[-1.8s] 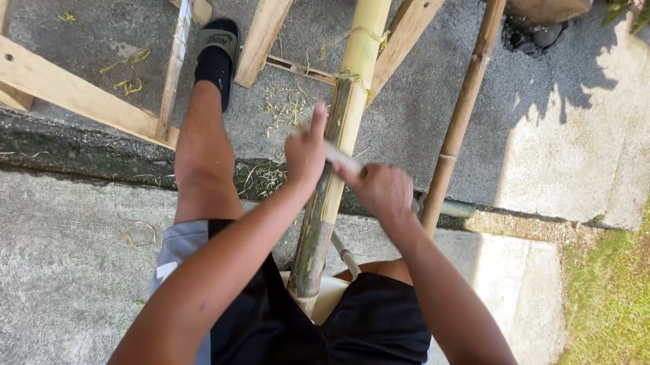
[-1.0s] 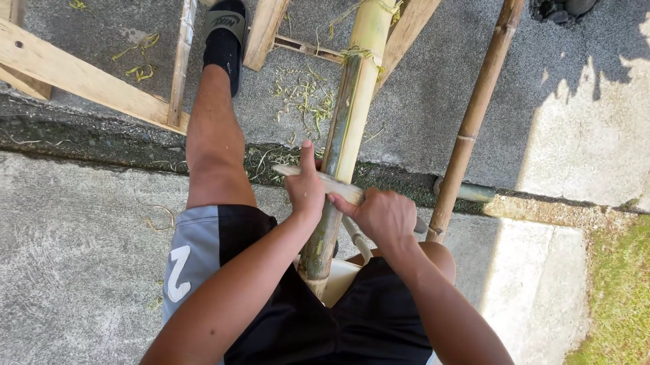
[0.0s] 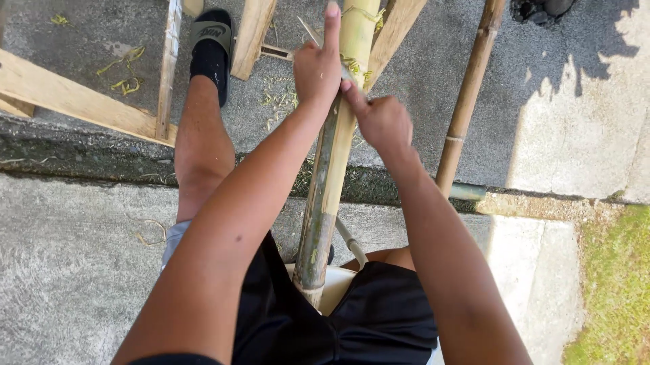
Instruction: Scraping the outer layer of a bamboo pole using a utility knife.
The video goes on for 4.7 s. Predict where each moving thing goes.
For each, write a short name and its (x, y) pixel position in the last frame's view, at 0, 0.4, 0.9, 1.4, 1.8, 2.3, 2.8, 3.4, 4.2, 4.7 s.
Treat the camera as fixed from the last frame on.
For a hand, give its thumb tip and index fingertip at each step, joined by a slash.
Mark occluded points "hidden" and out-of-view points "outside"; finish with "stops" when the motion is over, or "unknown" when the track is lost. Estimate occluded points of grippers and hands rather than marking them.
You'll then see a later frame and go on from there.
steel knife with dark handle: (350, 79) (341, 226) (351, 191) (369, 75) (355, 168) (354, 151) (359, 123) (359, 146) (362, 97) (368, 113)
left hand: (333, 12)/(334, 64) (301, 187)/(312, 198) (316, 144)/(322, 164) outside/(345, 44) (311, 121)/(322, 148) (321, 108)/(328, 134) (327, 71)/(334, 114) (322, 98)/(330, 132) (332, 46)/(336, 91) (336, 57)/(340, 100)
right hand: (343, 88)/(366, 126) (326, 234)/(362, 243) (333, 198)/(369, 207) (352, 83)/(385, 115) (338, 176)/(376, 185) (335, 159)/(374, 171) (343, 130)/(382, 152) (340, 154)/(378, 170) (344, 104)/(386, 122) (349, 114)/(390, 136)

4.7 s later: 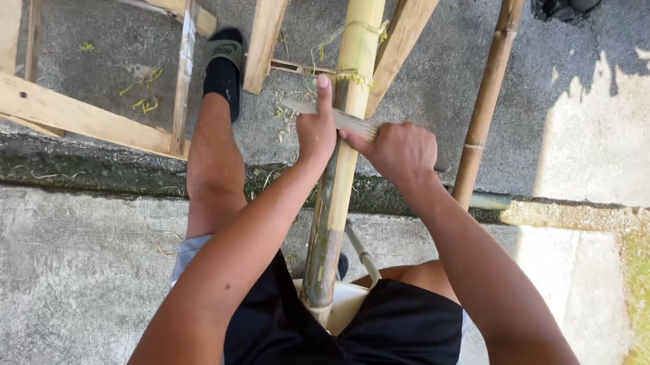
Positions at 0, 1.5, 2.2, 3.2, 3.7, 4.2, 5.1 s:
steel knife with dark handle: (363, 129) (370, 238) (332, 246) (323, 245) (326, 244) (326, 210) (344, 77)
thick green, partly scraped bamboo pole: (341, 159) (342, 172) (316, 168) (316, 156) stops
left hand: (325, 75)/(335, 117) (347, 229)/(325, 213) (277, 223)/(302, 215) (277, 204)/(310, 215) (283, 200)/(313, 213) (286, 165)/(313, 190) (293, 34)/(327, 67)
right hand: (342, 131)/(389, 150) (374, 221)/(372, 247) (332, 260)/(354, 262) (306, 258)/(352, 267) (304, 258)/(353, 266) (303, 224)/(353, 231) (313, 104)/(372, 115)

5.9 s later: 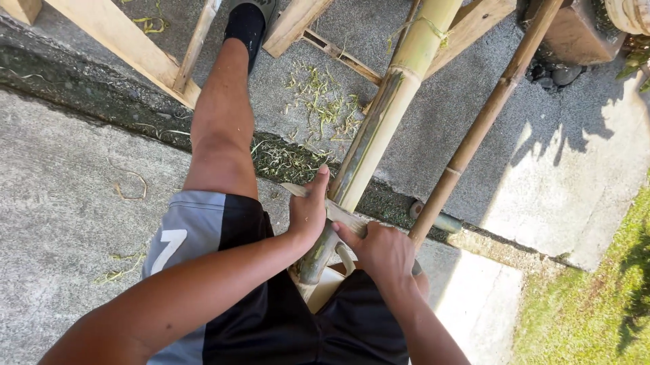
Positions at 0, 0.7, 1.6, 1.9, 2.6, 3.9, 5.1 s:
steel knife with dark handle: (350, 221) (357, 209) (357, 213) (360, 201) (368, 190) (360, 210) (375, 186)
left hand: (323, 171)/(323, 201) (323, 158)/(321, 194) (323, 163)/(321, 195) (328, 150)/(324, 184) (336, 139)/(335, 172) (325, 161)/(327, 196) (346, 128)/(348, 158)
right hand: (334, 231)/(373, 246) (337, 217)/(378, 232) (339, 221)/(379, 236) (343, 209)/(383, 226) (350, 198)/(390, 214) (342, 218)/(383, 232) (359, 194)/(398, 211)

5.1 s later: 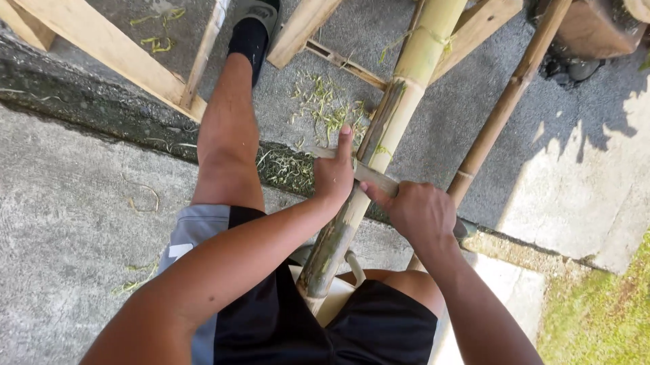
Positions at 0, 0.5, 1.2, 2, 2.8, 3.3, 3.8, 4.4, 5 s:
steel knife with dark handle: (381, 181) (392, 168) (393, 164) (394, 169) (400, 151) (412, 100) (407, 116) (419, 88) (433, 80)
left hand: (350, 122)/(354, 152) (361, 110)/(359, 151) (358, 106)/(357, 150) (360, 112)/(357, 155) (369, 89)/(363, 132) (383, 38)/(377, 90) (376, 56)/(368, 98) (388, 26)/(385, 70) (409, 12)/(406, 66)
right hand: (364, 190)/(406, 207) (372, 173)/(413, 192) (371, 168)/(411, 195) (373, 174)/(412, 192) (378, 155)/(420, 178) (392, 109)/(435, 141) (386, 123)/(429, 149) (399, 98)/(443, 130) (411, 91)/(449, 132)

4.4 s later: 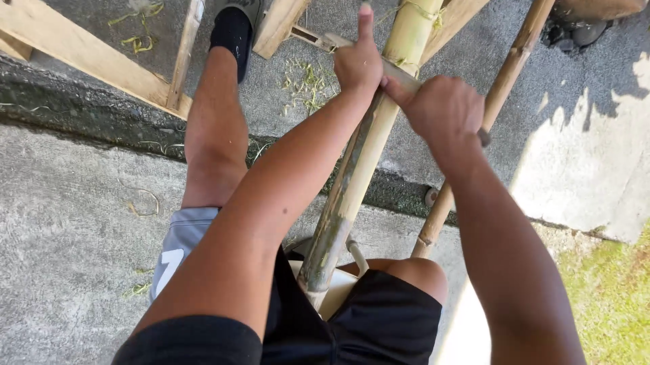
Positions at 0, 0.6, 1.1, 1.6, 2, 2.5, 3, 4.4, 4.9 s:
steel knife with dark handle: (405, 81) (418, 72) (433, 182) (391, 239) (361, 229) (348, 233) (352, 223) (361, 234) (340, 231)
thick green, partly scraped bamboo pole: (374, 130) (374, 130) (401, 140) (375, 158) (377, 141) (366, 136) (366, 136) (352, 141) (352, 136)
left hand: (367, 21)/(370, 65) (386, 4)/(390, 59) (393, 207)/(364, 181) (346, 225)/(343, 230) (332, 210)/(335, 181) (333, 198)/(334, 187) (339, 187)/(339, 189) (303, 195)/(322, 177) (298, 179)/(324, 197)
right hand: (384, 93)/(433, 122) (396, 85)/(440, 123) (431, 177)/(416, 208) (382, 236)/(384, 251) (359, 240)/(362, 258) (334, 239)/(368, 250) (336, 235)/(374, 245) (356, 242)/(371, 264) (323, 240)/(363, 255)

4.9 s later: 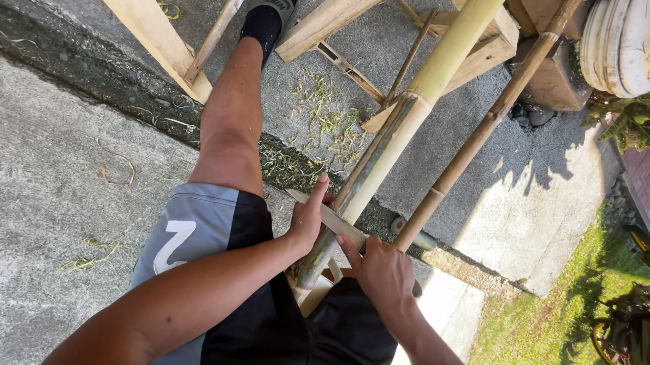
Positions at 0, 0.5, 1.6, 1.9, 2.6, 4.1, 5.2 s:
steel knife with dark handle: (352, 235) (352, 234) (356, 231) (359, 225) (356, 224) (366, 223) (379, 194)
left hand: (322, 180)/(335, 203) (323, 181)/(334, 205) (327, 179)/(332, 207) (331, 172)/(333, 197) (330, 172)/(334, 202) (337, 168)/(339, 199) (355, 139)/(353, 179)
right hand: (340, 240)/(371, 260) (337, 240)/(372, 261) (342, 237)/(376, 256) (345, 232)/(378, 252) (341, 229)/(375, 250) (348, 228)/(385, 248) (367, 200)/(400, 221)

